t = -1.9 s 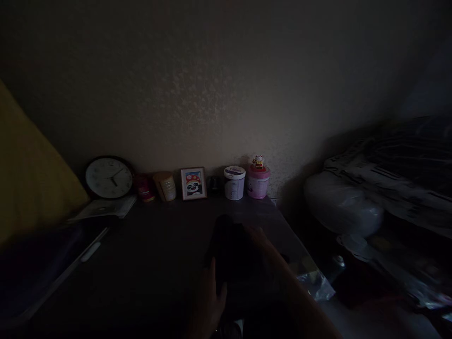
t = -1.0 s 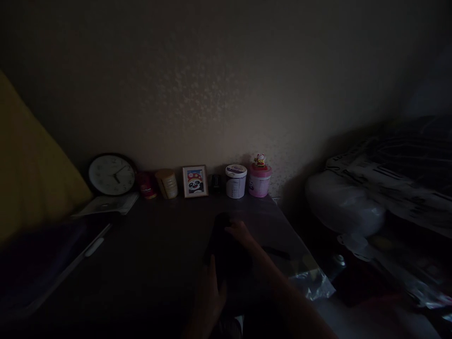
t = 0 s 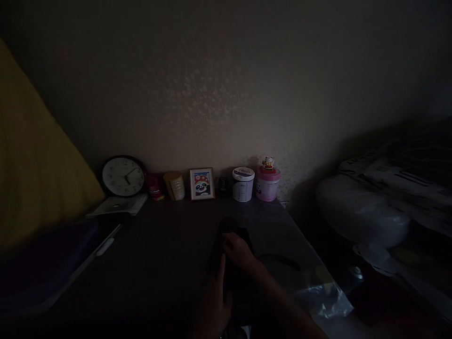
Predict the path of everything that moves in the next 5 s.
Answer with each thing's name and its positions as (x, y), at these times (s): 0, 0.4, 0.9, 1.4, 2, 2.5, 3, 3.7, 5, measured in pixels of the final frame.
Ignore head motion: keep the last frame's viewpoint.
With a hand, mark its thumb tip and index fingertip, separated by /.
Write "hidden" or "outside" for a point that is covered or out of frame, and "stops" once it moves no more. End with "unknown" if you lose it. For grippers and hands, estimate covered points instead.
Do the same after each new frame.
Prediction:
left hand: (225, 286)/(222, 256) (224, 284)/(218, 263) (224, 283)/(215, 261) (224, 282)/(214, 261) stops
right hand: (226, 244)/(220, 235) (224, 259)/(218, 249) (226, 224)/(221, 220) unknown

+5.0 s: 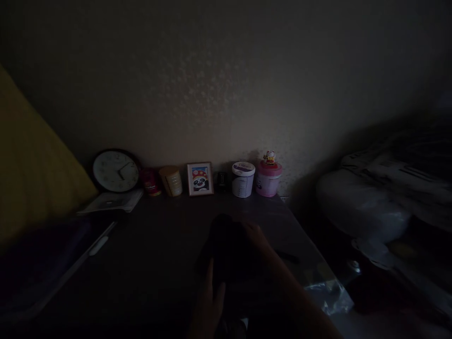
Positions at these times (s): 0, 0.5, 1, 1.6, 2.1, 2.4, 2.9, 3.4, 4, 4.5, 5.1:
black folding umbrella: (227, 251) (226, 252) (227, 253) (226, 253) (221, 253) (221, 251) (214, 253) (213, 253) (212, 251) (210, 253) (214, 256)
left hand: (221, 280)/(211, 259) (219, 279)/(210, 258) (219, 279)/(211, 258) (219, 279)/(210, 258) (215, 279)/(208, 260) (214, 278)/(207, 260) (214, 284)/(215, 273) unknown
right hand: (244, 224)/(239, 225) (239, 230)/(232, 230) (240, 234)/(231, 231) (238, 235)/(231, 231) (226, 228)/(231, 232) (231, 235)/(231, 228) (213, 238)/(212, 229) (207, 238)/(206, 245) (211, 257)/(202, 255) (213, 222)/(210, 217) (229, 234)/(227, 227)

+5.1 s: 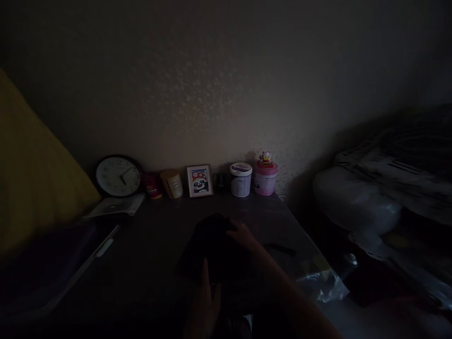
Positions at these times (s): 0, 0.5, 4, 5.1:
black folding umbrella: (215, 252) (214, 252) (232, 246) (235, 249)
left hand: (217, 278)/(204, 260) (217, 280)/(203, 261) (242, 286)/(240, 281) (243, 287)/(243, 282)
right hand: (229, 231)/(227, 225) (220, 232)/(217, 231) (232, 229)/(240, 219) (231, 232)/(240, 222)

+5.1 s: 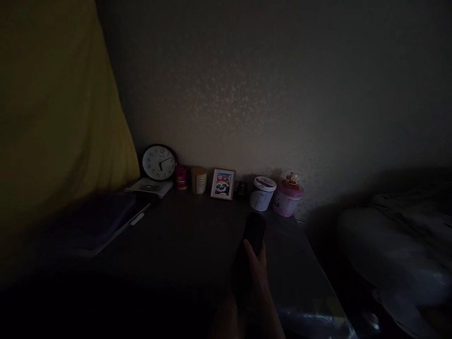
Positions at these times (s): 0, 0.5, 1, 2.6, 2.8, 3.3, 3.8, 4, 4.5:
black folding umbrella: (247, 260) (245, 261) (244, 263) (243, 264) (243, 263) (242, 269) (238, 265) (239, 266) (242, 269)
left hand: (249, 300)/(248, 296) (247, 299)/(246, 294) (247, 297)/(247, 297) (251, 300)/(243, 273) (238, 301)/(230, 263) (221, 290)/(229, 257) (229, 286)/(226, 256) (226, 290)/(226, 255) (228, 284)/(230, 261)
right hand: (247, 242)/(255, 235) (245, 243)/(251, 237) (250, 246)/(249, 241) (244, 247)/(246, 244) (242, 246)/(246, 242) (241, 250)/(254, 248) (240, 251)/(237, 249) (246, 253)/(242, 251) (249, 256)/(246, 255)

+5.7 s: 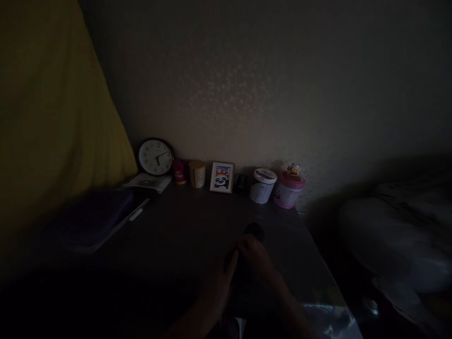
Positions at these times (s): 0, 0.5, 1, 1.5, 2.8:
black folding umbrella: (242, 263) (242, 263) (238, 263) (238, 263) (233, 256)
left hand: (224, 278)/(234, 252) (225, 285)/(228, 254) (221, 286)/(224, 253) (221, 282)/(225, 253) (218, 271)/(210, 241)
right hand: (241, 243)/(238, 243) (256, 239)/(251, 236) (236, 240)/(233, 239) (235, 240)/(232, 239) (280, 260)/(275, 257)

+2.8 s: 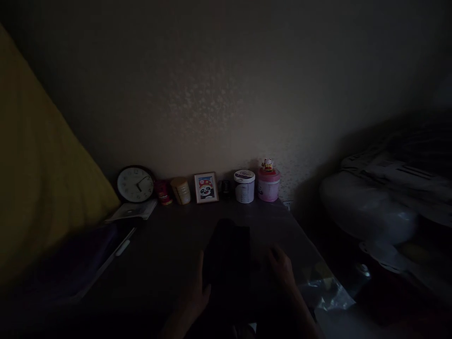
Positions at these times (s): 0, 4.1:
black folding umbrella: (226, 261) (251, 258)
left hand: (212, 280)/(201, 252) (235, 285)/(226, 265)
right hand: (270, 251)/(267, 249) (267, 208)/(267, 210)

